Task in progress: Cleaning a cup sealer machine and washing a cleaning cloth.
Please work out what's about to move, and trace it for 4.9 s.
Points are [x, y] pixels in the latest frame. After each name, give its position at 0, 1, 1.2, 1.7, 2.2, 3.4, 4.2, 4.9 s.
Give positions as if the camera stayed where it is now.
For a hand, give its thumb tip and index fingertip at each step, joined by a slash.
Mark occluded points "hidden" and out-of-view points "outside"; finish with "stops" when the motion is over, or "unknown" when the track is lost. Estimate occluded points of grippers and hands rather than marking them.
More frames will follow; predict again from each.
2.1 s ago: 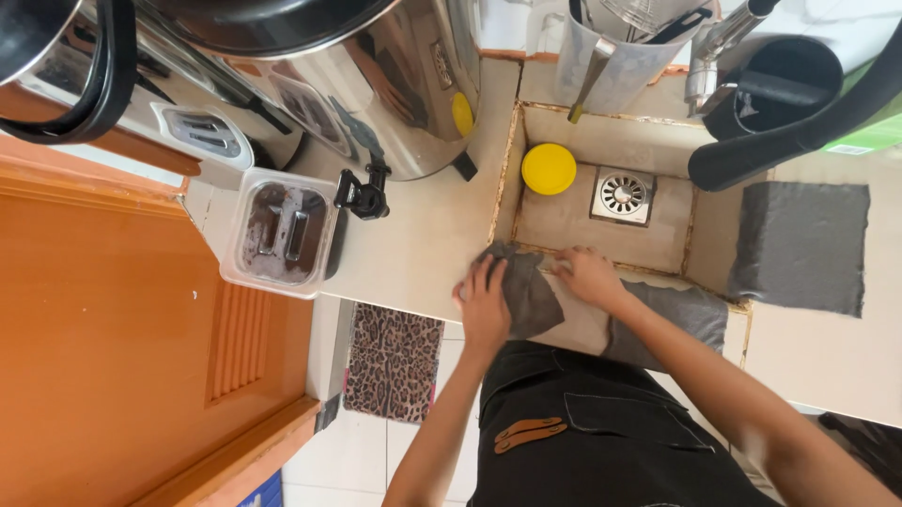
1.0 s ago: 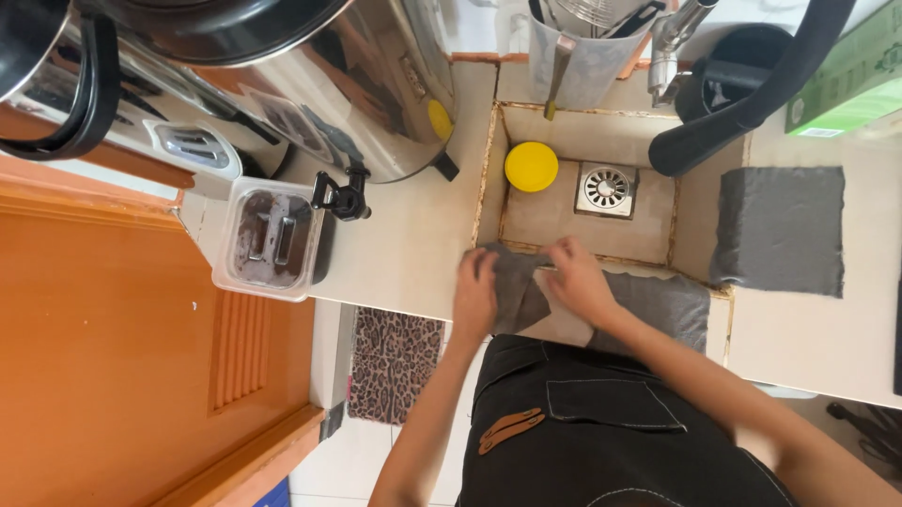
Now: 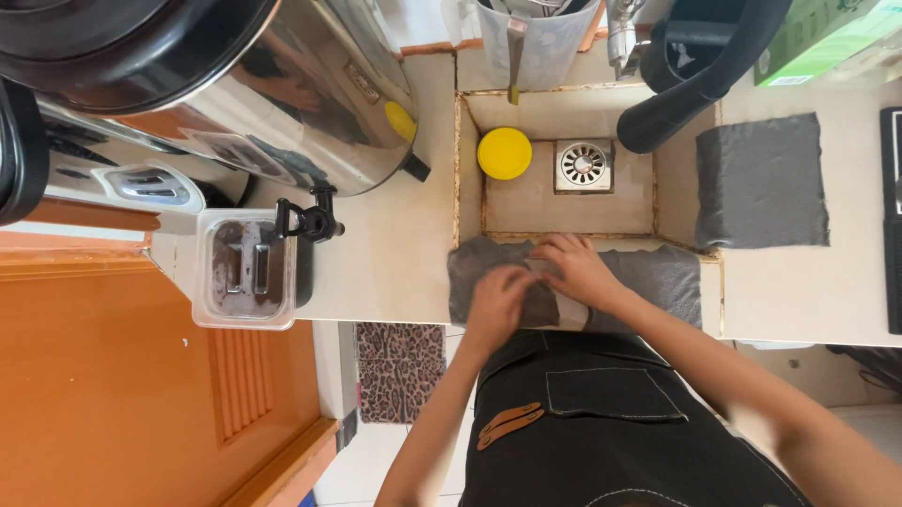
grey cleaning cloth: [651, 287] [651, 287] [635, 283] [596, 219] [600, 227] [467, 299] outside outside
left hand: [522, 294]/[533, 275] [503, 281]/[495, 248] [498, 286]/[495, 257] [572, 215]/[559, 193] [595, 175]/[596, 204] [415, 428]/[415, 397] outside outside
right hand: [541, 278]/[532, 256] [577, 278]/[578, 267] [614, 318]/[604, 278] [617, 202]/[614, 202] [605, 217]/[575, 224] [469, 311]/[447, 295] outside outside

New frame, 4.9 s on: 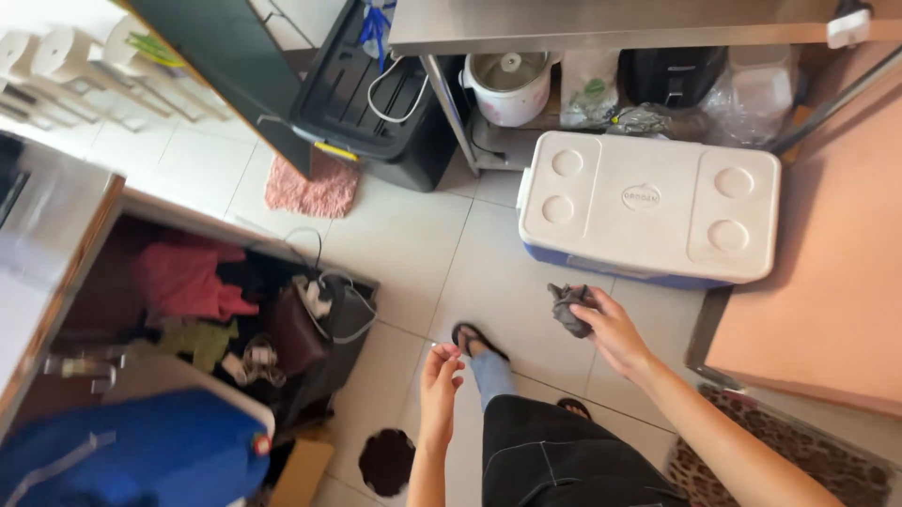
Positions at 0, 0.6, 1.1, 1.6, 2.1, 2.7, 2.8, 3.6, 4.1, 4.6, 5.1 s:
grey cleaning cloth: [572, 308] [535, 146] [518, 163] [557, 86] [515, 162] [526, 193] [522, 184] [515, 141] [543, 174] [552, 192] [539, 203]
left hand: [455, 359]/[457, 355] [475, 126]/[477, 114] [478, 88]/[474, 82] [458, 97]/[456, 99] [461, 144]/[469, 145] [445, 157]/[449, 157] [444, 161]/[448, 161] [353, 198]/[359, 198] [387, 192]/[394, 194] [399, 189]/[406, 190] [397, 224]/[403, 225]
right hand: [575, 309]/[570, 293] [537, 149]/[545, 149] [520, 164]/[525, 165] [556, 89]/[557, 86] [521, 168]/[520, 160] [529, 196]/[530, 193] [525, 188]/[526, 182] [527, 135]/[525, 129] [552, 167]/[551, 163] [561, 186]/[558, 183] [528, 213]/[525, 207]

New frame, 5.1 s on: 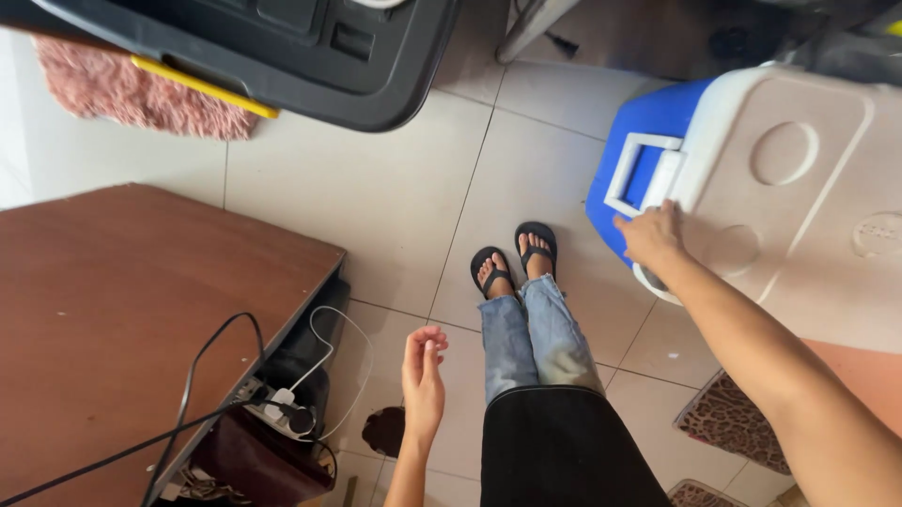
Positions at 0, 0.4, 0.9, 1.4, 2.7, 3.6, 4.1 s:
grey cleaning cloth: [647, 220] [623, 255] [622, 264] [634, 266] hidden hidden hidden
left hand: [430, 340]/[440, 333] [430, 345]/[439, 337] [423, 321]/[434, 316] [436, 301]/[446, 294] [514, 144]/[518, 139] outside [640, 64]/[626, 30]
right hand: [627, 240]/[617, 220] [610, 243]/[617, 219] [613, 263]/[617, 249] [623, 262]/[626, 250] [665, 48]/[658, 46] unknown

